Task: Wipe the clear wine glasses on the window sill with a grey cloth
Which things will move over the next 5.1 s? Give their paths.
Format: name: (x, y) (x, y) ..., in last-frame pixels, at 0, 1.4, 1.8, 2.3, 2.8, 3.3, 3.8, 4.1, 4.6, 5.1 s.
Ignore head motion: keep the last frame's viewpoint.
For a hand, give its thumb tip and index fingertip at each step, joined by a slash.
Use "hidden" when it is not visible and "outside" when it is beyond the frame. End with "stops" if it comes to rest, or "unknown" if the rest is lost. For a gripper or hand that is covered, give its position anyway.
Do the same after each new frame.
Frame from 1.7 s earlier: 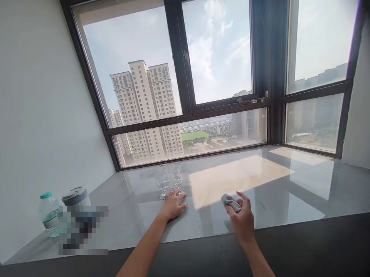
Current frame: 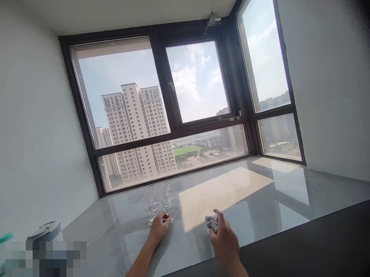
left hand: (170, 217)/(170, 220) (169, 215)/(168, 221) (170, 217)/(169, 222) (170, 215)/(169, 221) (171, 217)/(170, 220) (171, 216)/(170, 216) (170, 216)/(169, 220) (168, 216)/(168, 219) (164, 216)/(162, 219) (164, 215)/(162, 224)

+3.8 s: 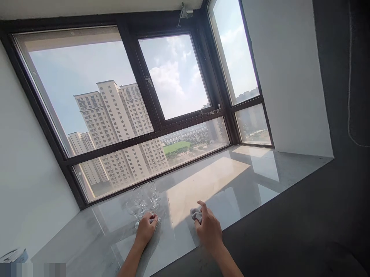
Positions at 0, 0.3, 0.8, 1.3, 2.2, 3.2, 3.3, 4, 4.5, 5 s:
grey cloth: (196, 214) (196, 214) (197, 213) (197, 214) (197, 214) (199, 186) (195, 186) (200, 190) (203, 195) (214, 193)
clear wine glass: (154, 205) (152, 204) (146, 204) (145, 206) (160, 201) (188, 192) (186, 191) (189, 194) (183, 193) (183, 190)
left hand: (157, 216)/(157, 219) (155, 217)/(155, 220) (152, 217)/(149, 221) (150, 216)/(149, 225) (163, 208)/(165, 212) (183, 201)/(188, 198) (183, 200)/(186, 198) (182, 200)/(185, 204) (184, 201)/(184, 206) (185, 204)/(186, 203)
right hand: (200, 218)/(197, 204) (200, 219)/(197, 204) (200, 219)/(197, 205) (200, 218)/(197, 205) (200, 218)/(197, 204) (202, 188)/(200, 174) (200, 189)/(196, 175) (205, 193)/(200, 179) (207, 199)/(203, 184) (216, 196)/(214, 184)

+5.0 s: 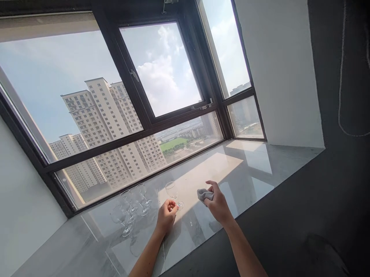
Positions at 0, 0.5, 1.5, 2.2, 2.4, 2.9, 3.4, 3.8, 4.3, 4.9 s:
grey cloth: (205, 195) (209, 195) (201, 205) (187, 208) (187, 207) (200, 199) (199, 200) (206, 196) stops
clear wine glass: (172, 194) (183, 181) (181, 175) stops
clear wine glass: (141, 201) (141, 201) (138, 203) (181, 203) (182, 204) (187, 198) (187, 201) (176, 189) stops
left hand: (176, 207)/(177, 206) (190, 196)/(191, 193) (146, 205)/(137, 206) (177, 202)/(179, 204) (173, 204)/(180, 203) (178, 203)/(183, 204) (178, 201)/(181, 202) (177, 199)/(179, 206) (181, 201)/(182, 199) (182, 206)/(182, 211)
right hand: (207, 198)/(205, 184) (211, 199)/(209, 185) (206, 208)/(201, 194) (194, 214)/(187, 195) (195, 212)/(187, 193) (204, 203)/(202, 188) (201, 201)/(201, 188) (207, 198)/(210, 186) stops

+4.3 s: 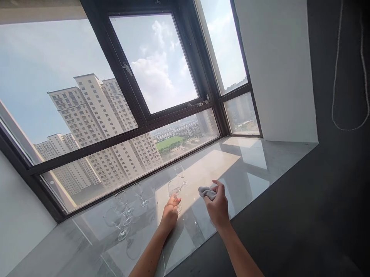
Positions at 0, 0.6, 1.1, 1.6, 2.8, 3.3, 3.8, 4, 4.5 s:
grey cloth: (207, 192) (206, 193) (209, 193) (207, 194) (197, 199) (190, 202) (176, 215) (181, 212) (178, 215)
clear wine glass: (174, 190) (174, 190) (180, 185) (182, 182) (183, 180) stops
clear wine glass: (114, 222) (114, 222) (114, 222) (114, 222) (115, 221) (148, 210) (171, 226) (171, 226) (170, 223)
left hand: (180, 200)/(180, 197) (181, 205)/(180, 210) (187, 208)/(187, 200) (189, 204)/(190, 197) (127, 217)/(111, 222) (146, 217)/(146, 211) (160, 224)/(168, 223) (160, 224)/(166, 223) (159, 222)/(164, 222)
right hand: (207, 194)/(212, 182) (206, 195)/(211, 183) (209, 195)/(213, 183) (207, 196)/(211, 184) (198, 200)/(200, 188) (193, 205)/(192, 190) (185, 220)/(174, 202) (189, 217)/(179, 198) (186, 220)/(176, 199)

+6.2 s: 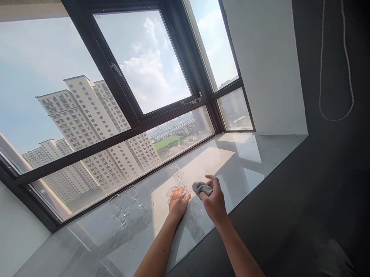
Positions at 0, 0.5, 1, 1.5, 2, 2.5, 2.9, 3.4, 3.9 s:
grey cloth: (202, 189) (200, 189) (195, 193) (192, 200) (190, 199) (169, 216) (172, 213) (181, 205) (179, 207)
clear wine glass: (119, 215) (119, 215) (119, 215) (111, 217) (118, 208) (163, 208) (167, 210) (169, 204) (169, 218)
left hand: (188, 195)/(187, 194) (187, 194)/(183, 191) (141, 203)/(140, 201) (119, 219)/(105, 222) (124, 215)/(125, 213) (158, 209)/(161, 200) (158, 213)/(166, 207) (163, 211)/(166, 208) (164, 212)/(167, 216)
right hand: (203, 191)/(205, 178) (201, 192)/(203, 179) (196, 195)/(198, 182) (191, 200)/(193, 188) (190, 202)/(191, 188) (177, 220)/(170, 200) (180, 217)/(171, 198) (184, 208)/(182, 191) (184, 209)/(180, 191)

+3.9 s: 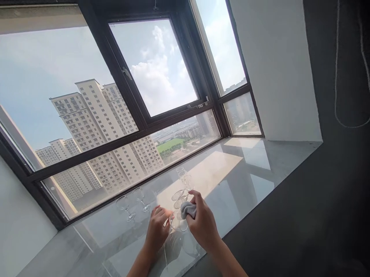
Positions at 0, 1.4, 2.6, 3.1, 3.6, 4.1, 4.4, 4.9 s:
grey cloth: (188, 210) (200, 202) (202, 200) (203, 200) (202, 199) (193, 206) stops
clear wine glass: (178, 221) (163, 207) (169, 195) (175, 184) (172, 180) stops
clear wine glass: (142, 199) (142, 199) (142, 199) (142, 199) (139, 198) (156, 197) (167, 196) (186, 210)
left hand: (171, 215)/(174, 219) (170, 211)/(172, 217) (178, 218)/(180, 209) (183, 201)/(182, 194) (145, 202)/(136, 199) unknown
right hand: (193, 213)/(189, 194) (203, 205)/(203, 189) (206, 203)/(206, 188) (207, 203)/(207, 189) (205, 203)/(204, 189) (197, 209)/(193, 194) (195, 212)/(189, 195) (198, 211)/(190, 195)

